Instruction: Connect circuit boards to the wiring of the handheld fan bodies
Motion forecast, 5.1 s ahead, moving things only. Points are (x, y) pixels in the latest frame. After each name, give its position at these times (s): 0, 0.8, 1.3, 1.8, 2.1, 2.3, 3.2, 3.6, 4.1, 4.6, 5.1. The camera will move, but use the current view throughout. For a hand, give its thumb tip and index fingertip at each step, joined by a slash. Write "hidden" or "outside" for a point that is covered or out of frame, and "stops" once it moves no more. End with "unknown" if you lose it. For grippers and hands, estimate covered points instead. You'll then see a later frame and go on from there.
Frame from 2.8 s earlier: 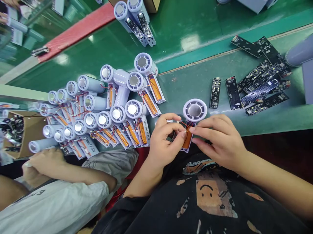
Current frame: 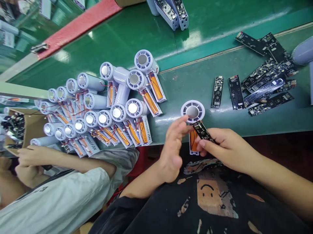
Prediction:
lavender handheld fan body: hidden (193, 124) (191, 121) (191, 121) (191, 119) (192, 118) (190, 117) (191, 117) (191, 117) (194, 120) (191, 127)
black circuit board: (204, 134) (202, 142) (205, 140) (203, 139) (203, 139) (204, 138) (204, 135) (204, 135) (205, 135) (209, 133) (208, 132)
right hand: (196, 145)/(202, 153) (196, 142)/(203, 151) (198, 134)/(200, 144) (194, 134)/(199, 143) (195, 134)/(198, 143) (196, 133)/(199, 141) (196, 129)/(200, 138) (196, 129)/(201, 138) (198, 128)/(200, 137) (199, 128)/(202, 136) (209, 136)/(205, 128)

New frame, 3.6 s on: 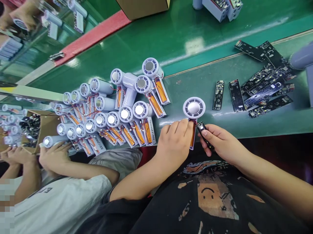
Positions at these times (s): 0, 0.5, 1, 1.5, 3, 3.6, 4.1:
lavender handheld fan body: (193, 118) (193, 118) (196, 121) (193, 127) outside outside outside
black circuit board: (205, 135) (207, 135) (210, 133) (209, 132) outside outside outside
lavender handheld fan body: (304, 61) (304, 61) (304, 61) (304, 61) (304, 61) (202, 120) (200, 113)
black circuit board: (236, 96) (236, 96) (236, 96) (236, 96) (236, 96) (236, 96) (252, 90)
left hand: (188, 132)/(192, 123) (189, 120)/(191, 116) (189, 118)/(201, 99) (191, 130)/(197, 113) (201, 136)/(207, 123) (206, 128)/(219, 119) (201, 123)/(200, 106)
right hand: (198, 130)/(202, 139) (199, 129)/(202, 137) (201, 128)/(204, 137) (210, 136)/(207, 129) outside (227, 129)/(225, 124) (248, 99)/(243, 101)

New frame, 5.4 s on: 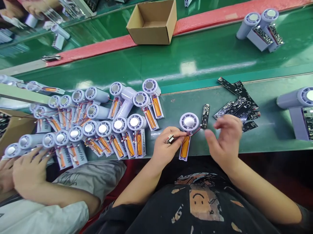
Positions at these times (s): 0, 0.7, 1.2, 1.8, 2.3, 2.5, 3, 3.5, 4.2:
black circuit board: (171, 140) (169, 138) (166, 134) (174, 141) (173, 138) (173, 140) (176, 138) (177, 140) (175, 146)
left hand: (183, 136)/(186, 135) (180, 136)/(181, 136) (183, 136)/(180, 136) (172, 141)/(176, 140) (171, 142)/(176, 131) (169, 144)/(177, 133) (170, 145)/(177, 133) (172, 147)/(180, 135) (172, 151)/(182, 135)
right hand: (202, 130)/(206, 128) (185, 135)/(184, 135) (184, 138)/(182, 135) (185, 136)/(183, 139) (185, 136)/(183, 139) (184, 135)/(183, 140) (183, 136)/(185, 141) (183, 137)/(184, 138) (192, 138)/(188, 137)

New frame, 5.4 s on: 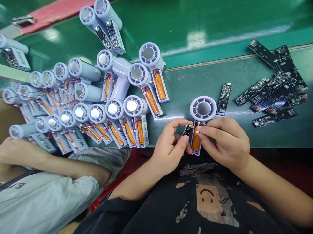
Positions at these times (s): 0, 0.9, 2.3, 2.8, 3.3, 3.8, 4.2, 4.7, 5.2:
black circuit board: (186, 133) (186, 136) (188, 136) (190, 136) (187, 134) (189, 134) (191, 137) (198, 151) (215, 148)
left hand: (188, 136)/(188, 124) (189, 141)/(192, 128) (188, 140)/(195, 127) (193, 138)/(201, 130) (192, 133)/(193, 132) (193, 135)/(196, 128) (193, 141)/(198, 133) (194, 184)/(204, 133) (200, 137)/(215, 129)
right hand: (201, 135)/(197, 133) (199, 129)/(198, 137) (205, 129)/(197, 128) (202, 132)/(200, 139) (198, 134)/(195, 133) (201, 129)/(199, 134) (201, 129)/(199, 134) (197, 154)/(204, 153) (205, 154)/(209, 161)

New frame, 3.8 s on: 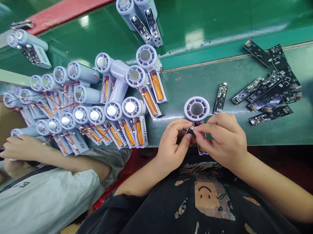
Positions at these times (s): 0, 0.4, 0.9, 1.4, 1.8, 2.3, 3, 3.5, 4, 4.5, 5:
lavender handheld fan body: (198, 118) (198, 118) (198, 117) (199, 117) (201, 121) (200, 121) (198, 122) (194, 126) (194, 125) (195, 122) (195, 126)
black circuit board: (186, 133) (188, 136) (195, 150) (212, 147) (209, 149) (208, 148) (202, 147) (202, 147) (204, 142) (202, 139) (205, 139)
left hand: (190, 135)/(193, 128) (190, 140)/(195, 132) (190, 181)/(200, 132) (198, 137)/(212, 128) (193, 131)/(199, 131) (193, 132)/(193, 130) (194, 133)/(194, 135) (192, 139)/(196, 135) (186, 131)/(188, 131) (189, 135)/(189, 132) (186, 131)/(208, 122)
right hand: (198, 129)/(196, 134) (197, 129)/(196, 133) (195, 153)/(202, 151) (202, 152)/(206, 160) (204, 150)/(200, 151) (202, 146)/(200, 151) (197, 150)/(203, 158) (199, 150)/(206, 159) (197, 141)/(199, 148) (195, 139)/(198, 147) (200, 136)/(201, 142)

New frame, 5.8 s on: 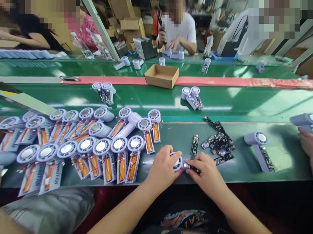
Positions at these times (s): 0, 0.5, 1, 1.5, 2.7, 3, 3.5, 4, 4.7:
lavender handheld fan body: (179, 162) (179, 162) (240, 152) (247, 144) (248, 147) stops
black circuit board: (192, 168) (188, 166) (252, 164) hidden (256, 163) stops
lavender handheld fan body: (155, 122) (155, 122) (155, 122) (155, 122) (161, 121) (174, 137) (180, 152) (179, 153) (178, 149)
black circuit board: hidden hidden hidden hidden hidden hidden hidden (225, 130) (174, 165)
left hand: (180, 168)/(181, 156) (183, 165)/(193, 157) (230, 150)/(230, 133) (224, 152)/(217, 136) (163, 127)/(167, 131) (186, 149)/(194, 144) (194, 169)/(202, 160) (181, 175)/(190, 168) (177, 163)/(182, 158)
right hand: (189, 169)/(185, 163) (190, 169)/(189, 165) (252, 165)/(255, 163) (235, 156)/(242, 142) (201, 163)/(200, 149) (201, 157)/(197, 143) (210, 152)/(203, 149) (228, 135)/(225, 129) (187, 160)/(182, 161)

